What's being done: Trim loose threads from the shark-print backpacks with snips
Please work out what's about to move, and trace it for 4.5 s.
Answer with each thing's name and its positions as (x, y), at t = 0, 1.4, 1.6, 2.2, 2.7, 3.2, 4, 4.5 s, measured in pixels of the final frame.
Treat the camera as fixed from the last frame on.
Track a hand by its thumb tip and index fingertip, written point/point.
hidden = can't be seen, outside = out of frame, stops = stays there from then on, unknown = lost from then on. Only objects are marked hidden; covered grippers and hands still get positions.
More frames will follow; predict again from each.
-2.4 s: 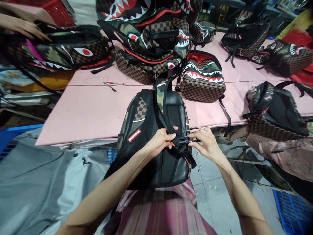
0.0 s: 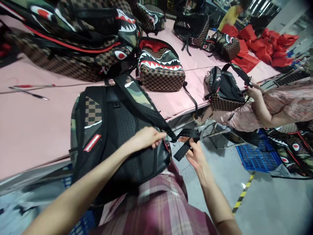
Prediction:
shark-print backpack with black padded back: (120, 138) (118, 139) (116, 141) (115, 140) (115, 138) (112, 138) (106, 141) (108, 139)
black thread snips: (190, 146) (153, 142) (148, 141) (147, 138) (148, 137) (62, 162) (85, 138) (55, 169)
left hand: (167, 135)/(161, 139) (63, 191)/(58, 182) outside/(1, 178) (55, 194)/(47, 190) (21, 157)/(50, 146) (21, 160)/(46, 145) (24, 166)/(39, 177) (26, 167)/(43, 175)
right hand: (190, 138)/(183, 138) (144, 143)/(144, 143) (139, 145)/(139, 146) (139, 141)/(141, 141) (139, 142)/(140, 143) (50, 165)/(43, 161) (61, 148)/(65, 146) (52, 164)/(45, 173)

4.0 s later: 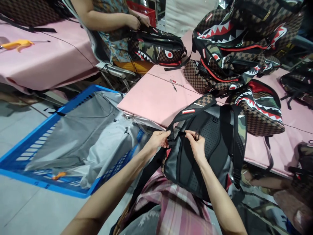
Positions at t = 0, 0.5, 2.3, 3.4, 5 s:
shark-print backpack with black padded back: (204, 147) (205, 146) (200, 151) (193, 150) (198, 147)
black thread snips: (196, 136) (176, 141) (212, 149) (237, 136) hidden
left hand: (172, 131)/(169, 140) (172, 132)/(171, 140) (125, 155)/(118, 163) (190, 144)/(192, 140) (206, 131)/(201, 134)
right hand: (185, 133)/(183, 131) (177, 138)/(172, 140) (203, 147)/(201, 147) (233, 134)/(230, 131) unknown

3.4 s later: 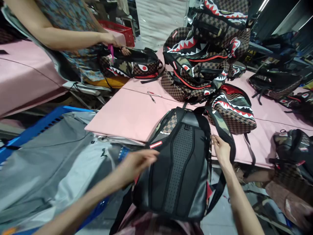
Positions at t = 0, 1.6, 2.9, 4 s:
black thread snips: (214, 140) hidden (193, 134) (199, 159)
left hand: (163, 161)/(166, 156) (184, 142)/(180, 145) (185, 136)/(186, 140) (179, 168)/(177, 175)

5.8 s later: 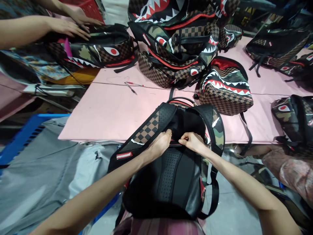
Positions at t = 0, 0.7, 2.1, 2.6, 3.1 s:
black thread snips: (186, 139) (187, 140) (192, 136) (229, 169) (190, 182)
left hand: (170, 136)/(170, 139) (170, 165)/(166, 164) (168, 149)/(173, 146) (130, 135)/(137, 136) (145, 160)/(144, 148)
right hand: (180, 141)/(181, 142) (181, 141)/(181, 144) (187, 136)/(186, 135) (229, 159)/(225, 156) (188, 180)/(182, 182)

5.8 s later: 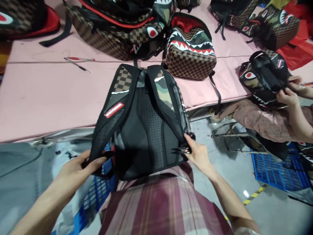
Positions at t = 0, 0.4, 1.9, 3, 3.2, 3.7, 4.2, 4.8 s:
black thread snips: (182, 151) (194, 141) (196, 146) stops
right hand: (186, 147)/(187, 134) (192, 137)/(195, 139) (196, 147)/(195, 151) (196, 147)/(195, 151) (196, 148)/(195, 151) (196, 147)/(195, 151) (196, 147)/(194, 148) (196, 145)/(194, 147)

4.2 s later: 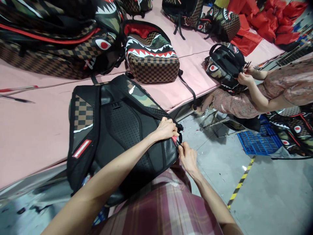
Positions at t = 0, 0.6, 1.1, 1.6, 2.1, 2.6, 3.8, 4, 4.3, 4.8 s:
black thread snips: (179, 144) (179, 144) (181, 141) (180, 144) (181, 147) (190, 141) (180, 138) (178, 137) (176, 135) (191, 132)
left hand: (179, 134)/(175, 135) (179, 133)/(175, 136) (179, 134)/(174, 136) (179, 134)/(174, 135) (178, 133)/(174, 135) (174, 144)/(172, 142) (171, 142)/(171, 144) (171, 142)/(172, 144) (171, 142)/(173, 143) (148, 165)/(148, 173)
right hand: (180, 147)/(179, 148) (180, 145)/(179, 147) (181, 143)/(182, 146) (180, 145)/(179, 148) (185, 141)/(183, 144) (189, 143)/(187, 140) (179, 143)/(178, 144) (179, 142)/(179, 144) (178, 141)/(179, 144) (184, 137)/(185, 132)

